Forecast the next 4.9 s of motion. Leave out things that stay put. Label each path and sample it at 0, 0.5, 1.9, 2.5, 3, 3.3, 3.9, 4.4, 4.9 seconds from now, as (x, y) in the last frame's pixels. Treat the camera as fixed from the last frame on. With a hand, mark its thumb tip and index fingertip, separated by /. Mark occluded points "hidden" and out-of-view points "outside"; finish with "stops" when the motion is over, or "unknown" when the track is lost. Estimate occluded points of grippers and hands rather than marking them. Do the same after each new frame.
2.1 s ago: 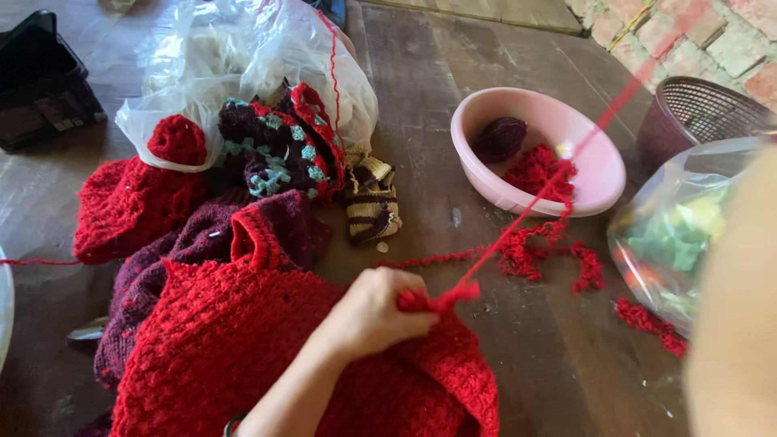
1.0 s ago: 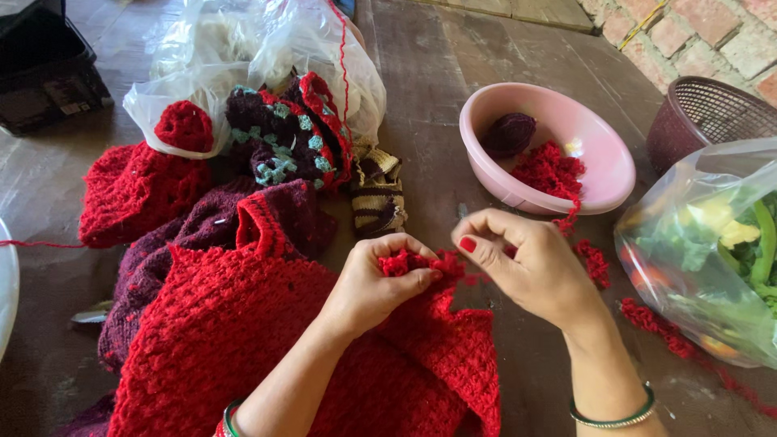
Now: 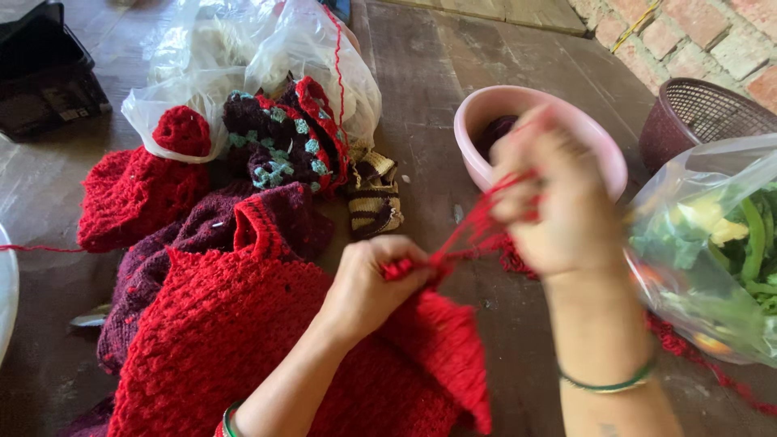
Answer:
crinkled loose red yarn: (507, 237) (543, 249) (547, 241) (537, 250) (539, 244) (546, 250) stops
left hand: (432, 277)/(431, 267) (411, 260)/(407, 252) (428, 267)/(420, 259) (423, 266)/(412, 260) (432, 263)/(430, 252) (415, 241)/(414, 245) (414, 241)/(416, 247) (402, 226)/(407, 231) (430, 259)/(433, 245)
right hand: (538, 116)/(538, 145) outside (449, 217)/(448, 228) (712, 154)/(669, 209) (739, 194)/(727, 204) (669, 214)/(717, 201) (437, 263)/(436, 255) (439, 264)/(442, 263) (462, 242)/(459, 244)

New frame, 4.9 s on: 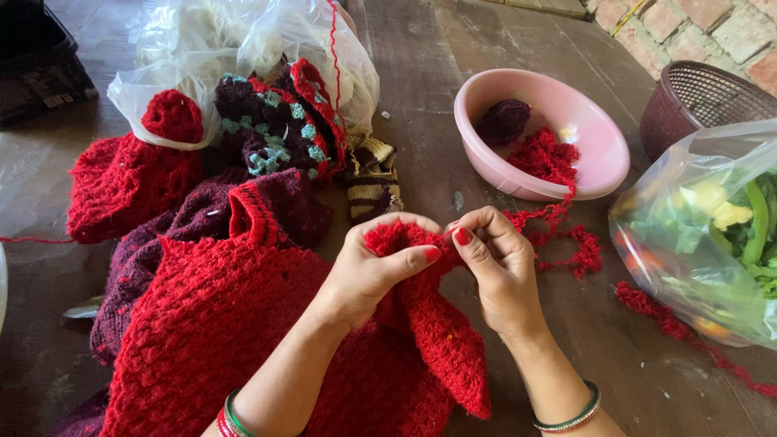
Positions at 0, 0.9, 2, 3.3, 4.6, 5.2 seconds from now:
crinkled loose red yarn: (546, 237) (546, 237) (546, 237) (520, 243) (559, 243) (542, 245)
left hand: (428, 250)/(431, 235) (426, 250)/(421, 243) (422, 243)/(420, 236) (438, 286)/(431, 266) (439, 289)/(434, 284) (426, 299)/(418, 293)
right hand: (460, 233)/(457, 234) (437, 253)/(431, 243) (431, 258)/(435, 248) (593, 194)/(580, 210) (485, 239)/(476, 268) (694, 203)/(686, 226)

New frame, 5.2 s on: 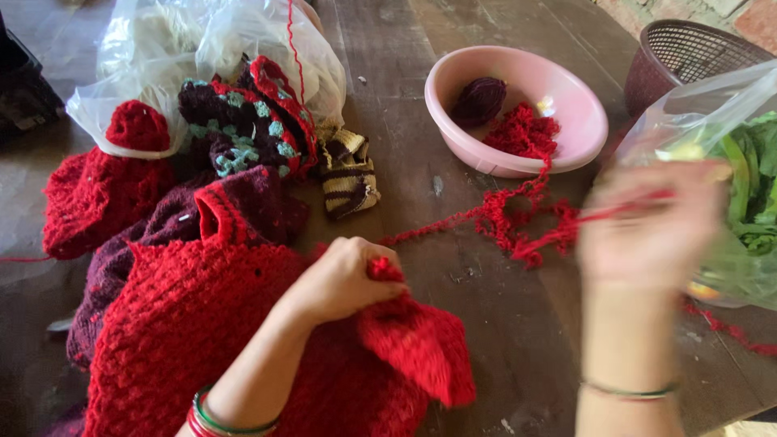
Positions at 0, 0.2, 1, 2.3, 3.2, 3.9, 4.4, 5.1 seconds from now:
crinkled loose red yarn: (516, 225) (516, 221) (498, 226) stops
left hand: (402, 289)/(395, 283) (404, 271)/(398, 257) (413, 261)/(396, 244) (382, 220)/(389, 231) (404, 277)/(408, 258) (400, 260)/(400, 246) (377, 223)/(384, 221) (387, 226)/(399, 231)
right hand: (663, 167)/(656, 191) (740, 181)/(739, 217) (410, 269)/(414, 235) (403, 249)/(395, 243) (432, 224)/(424, 222) (419, 249)/(419, 247) (437, 246)/(430, 245) (451, 217)/(445, 213)

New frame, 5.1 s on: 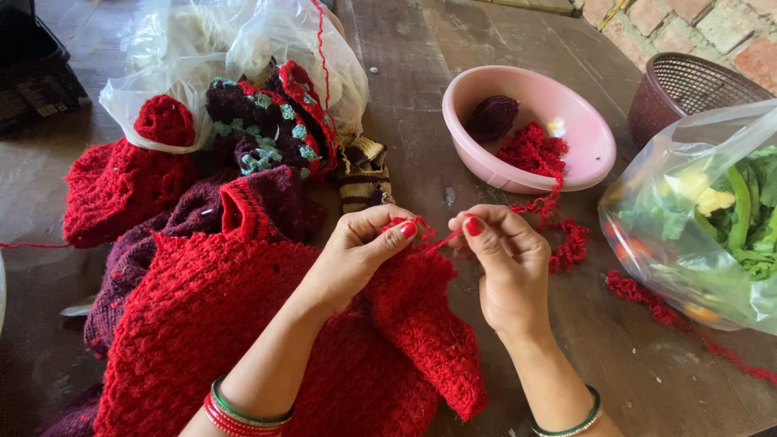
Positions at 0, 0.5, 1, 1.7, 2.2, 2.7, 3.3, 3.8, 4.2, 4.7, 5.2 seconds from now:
left hand: (409, 229)/(419, 234) (425, 266)/(426, 248) (429, 271)/(425, 259) (423, 250)/(427, 248) (419, 248)/(420, 244) (407, 232)/(412, 223) (422, 257)/(425, 236) (420, 246)/(417, 232) (430, 251)/(428, 236) (423, 242)/(420, 229) (436, 254)/(435, 244)
right hand: (473, 223)/(468, 219) (491, 220)/(488, 218) (497, 217)/(499, 216) (453, 245)/(454, 235) (443, 248)/(440, 246) (448, 247)/(444, 249) (447, 244)/(442, 245) (450, 242)/(445, 243) (446, 248)/(444, 244) (454, 257)/(456, 250) (462, 256)/(469, 251)

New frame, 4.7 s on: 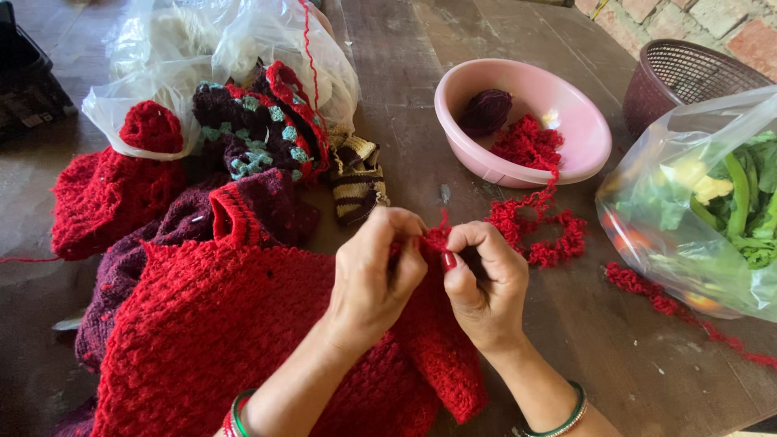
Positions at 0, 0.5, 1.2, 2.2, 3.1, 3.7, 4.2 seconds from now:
left hand: (415, 244)/(411, 231) (429, 257)/(427, 246) (443, 273)/(429, 253) (421, 252)/(410, 197) (397, 231)/(399, 227) (417, 245)/(420, 245) (415, 242)/(422, 247)
right hand: (447, 259)/(449, 251) (455, 258)/(463, 251) (456, 252)/(460, 248) (470, 247)/(472, 238) (452, 251)/(446, 252) (447, 265)/(442, 262) (447, 265)/(432, 258)

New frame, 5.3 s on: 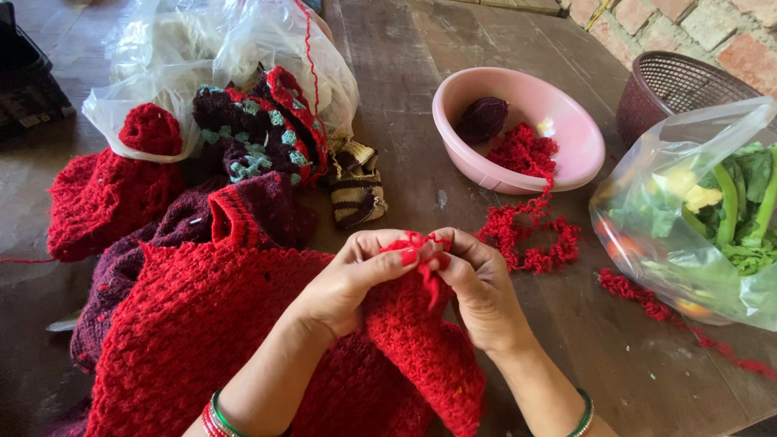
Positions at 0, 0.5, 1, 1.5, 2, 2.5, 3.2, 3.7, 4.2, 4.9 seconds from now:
left hand: (407, 257)/(426, 250) (397, 232)/(426, 237) (408, 240)/(412, 246) (398, 225)/(407, 230) (428, 281)/(429, 267) (420, 276)/(426, 261) (435, 289)/(440, 280) (442, 313)/(448, 298) (413, 249)/(418, 234) (394, 239)/(407, 229)
right hand: (441, 257)/(429, 251) (445, 249)/(444, 227) (473, 229)/(468, 224) (506, 229)/(499, 218) (509, 227)/(513, 213) (482, 236)/(456, 222) (483, 231)/(476, 234) (444, 220)/(438, 226) (417, 242)/(417, 226) (397, 295)/(403, 288)

